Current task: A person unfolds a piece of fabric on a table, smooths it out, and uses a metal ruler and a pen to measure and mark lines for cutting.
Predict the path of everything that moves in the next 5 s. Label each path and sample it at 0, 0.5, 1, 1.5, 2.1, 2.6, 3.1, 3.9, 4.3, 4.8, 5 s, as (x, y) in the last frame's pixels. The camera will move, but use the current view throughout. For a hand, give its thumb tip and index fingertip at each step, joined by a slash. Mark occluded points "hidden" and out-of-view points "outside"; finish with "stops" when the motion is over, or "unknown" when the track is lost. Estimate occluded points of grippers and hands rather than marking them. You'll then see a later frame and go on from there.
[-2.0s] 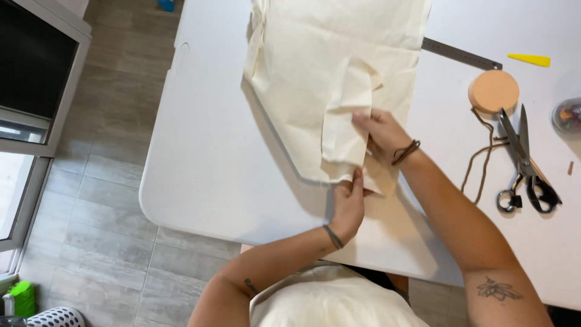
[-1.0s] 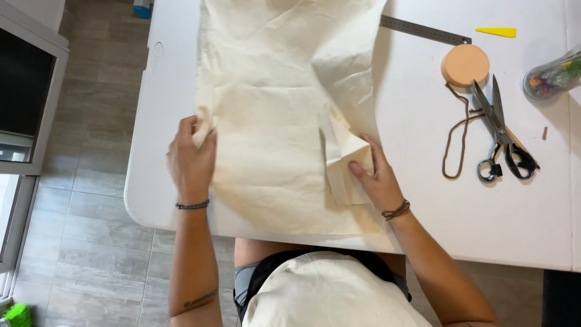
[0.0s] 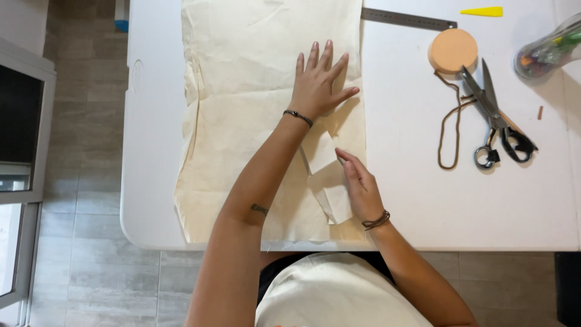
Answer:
small creased cream fabric piece: (327, 173) (326, 170) (328, 172) (320, 168) (329, 164) (334, 164) (336, 177) stops
left hand: (359, 91)/(347, 55) (352, 84)/(347, 65) (329, 137)/(312, 130) (323, 116)/(315, 111) (332, 130)/(326, 115) (341, 179)/(341, 146) (343, 194)/(342, 147) (312, 165)/(308, 138) (258, 183)/(247, 154) (216, 183)/(191, 160) (217, 182)/(191, 160)
right hand: (349, 162)/(337, 149) (337, 171)/(335, 163) (347, 167)/(348, 167) (343, 172)/(340, 152) (337, 177)/(342, 155) (345, 182)/(347, 167) (349, 204)/(352, 180) (353, 206)/(353, 184) stops

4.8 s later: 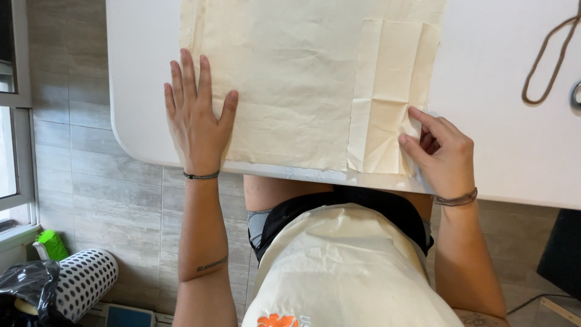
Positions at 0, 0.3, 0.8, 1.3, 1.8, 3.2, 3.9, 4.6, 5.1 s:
large cream fabric sheet: (304, 41) (304, 41) (304, 41) (304, 41) (304, 41) (304, 41) (304, 41) (304, 41) outside
small creased cream fabric piece: (390, 98) (390, 98) (390, 98) (390, 98) (390, 98) (390, 98) (390, 98) (390, 98) (376, 81)
metal ruler: hidden hidden hidden hidden hidden hidden hidden outside (471, 72)
left hand: (235, 92)/(203, 57) (235, 90)/(203, 57) (244, 85)/(219, 52) (416, 114)/(426, 66) (416, 127)/(423, 66) (418, 148)/(441, 83) (417, 151)/(440, 88) (411, 136)/(425, 86) (393, 63)/(383, 36)
right hand: (402, 137)/(411, 111) (403, 137)/(412, 111) (401, 137)/(410, 112) (413, 133)/(414, 111) (402, 143)/(414, 112) outside unknown

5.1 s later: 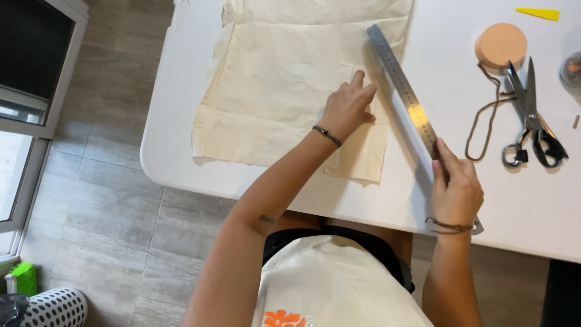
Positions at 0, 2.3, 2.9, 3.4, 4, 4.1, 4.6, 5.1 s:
large cream fabric sheet: (304, 50) (313, 93) (313, 93) (313, 93) (314, 113) (313, 111) (309, 113) (308, 106)
small creased cream fabric piece: (359, 132) (358, 190) (331, 176) (325, 193) stops
metal ruler: (421, 123) (412, 68) stops
left hand: (373, 120)/(364, 99) (369, 143)/(362, 123) (300, 134)/(297, 135) (277, 194)/(263, 193) (211, 165)/(193, 159) (207, 160)/(186, 157) (192, 158)/(193, 165) (276, 169)/(253, 173)

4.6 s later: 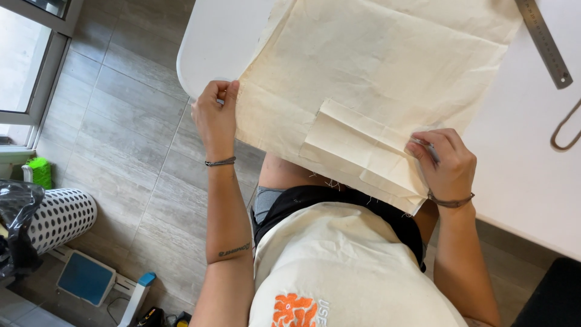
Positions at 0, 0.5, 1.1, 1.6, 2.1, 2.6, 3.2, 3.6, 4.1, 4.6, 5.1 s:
large cream fabric sheet: (377, 59) (389, 46) (389, 46) (389, 46) (389, 46) (389, 46) (415, 4) (409, 10) (391, 27) stops
small creased cream fabric piece: (366, 154) (363, 154) (365, 159) (358, 150) (369, 157) (369, 149) (369, 149) (369, 149) (368, 141) (404, 122) (423, 125)
left hand: (236, 84)/(234, 92) (329, 115)/(302, 114) (337, 122)/(319, 124) (336, 123)/(319, 121) (366, 123)/(360, 97) (392, 49)/(372, 5) outside outside (340, 82)/(334, 52) (408, 153)/(412, 106) (419, 160)/(427, 127)
right hand: (408, 141)/(416, 137) (420, 151)/(449, 122) (433, 162)/(480, 128) (399, 181)/(415, 159) (396, 190)/(419, 157) (422, 119)/(448, 81) (455, 25)/outside (460, 21)/outside (397, 142)/(413, 124) (434, 147)/(456, 131) (436, 156)/(445, 140)

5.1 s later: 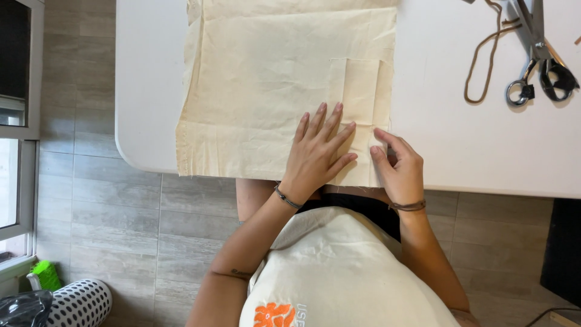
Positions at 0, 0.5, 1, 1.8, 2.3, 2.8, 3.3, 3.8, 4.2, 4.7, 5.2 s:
large cream fabric sheet: (292, 50) (292, 50) (292, 50) (292, 50) (292, 50) (292, 50) (284, 69) (308, 56) (287, 48) (294, 41) (294, 41)
small creased cream fabric piece: (356, 123) (360, 124) (303, 111) (295, 115) (242, 104) (218, 105) (219, 117) stops
left hand: (359, 157)/(355, 125) (348, 146)/(342, 123) (291, 144)/(288, 106) (290, 148)/(266, 124) (256, 159)/(253, 139) (229, 178)/(212, 172) (192, 156)/(185, 149) (206, 62)/(199, 75) (187, 61)/(184, 63) (226, 80)/(223, 62) (268, 106)/(239, 65)
right hand: (373, 148)/(375, 131) (374, 147)/(381, 128) (299, 142)/(302, 105) (305, 140)/(314, 108) (235, 120)/(228, 85) (215, 123)/(201, 103) (221, 121)/(211, 100) (218, 123)/(207, 99) (217, 124)/(208, 100) (230, 112)/(231, 88) (352, 90)/(383, 57)

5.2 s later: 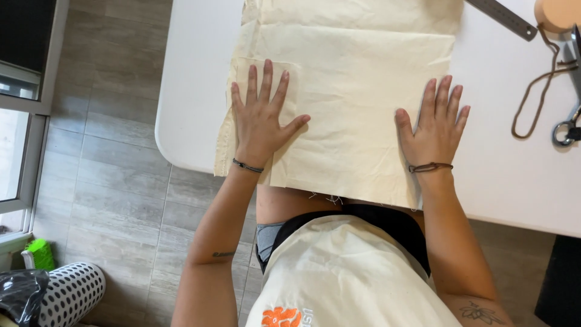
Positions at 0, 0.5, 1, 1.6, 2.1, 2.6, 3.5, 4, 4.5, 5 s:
small creased cream fabric piece: (263, 123) (271, 121) (328, 134) (376, 124) (383, 120) stops
metal ruler: (492, 9) (492, 9) (492, 9) (492, 9) (492, 9) outside (462, 133) (470, 127) (468, 129) (467, 124)
left hand: (310, 116)/(288, 72) (275, 75)/(275, 57) (362, 78)/(355, 75) (384, 47)/(373, 43) (360, 105)/(378, 60) (413, 156)/(413, 108) (392, 140)/(393, 127) (390, 142)/(384, 122) (392, 141)/(387, 121) (394, 138)/(390, 115)
right hand: (397, 111)/(431, 81) (395, 148)/(413, 121) (390, 155)/(408, 112) (395, 147)/(393, 156) (392, 158)/(397, 169) outside (481, 144)/(474, 127) (480, 142)/(470, 126) (481, 145)/(469, 131) (478, 134)/(469, 127)

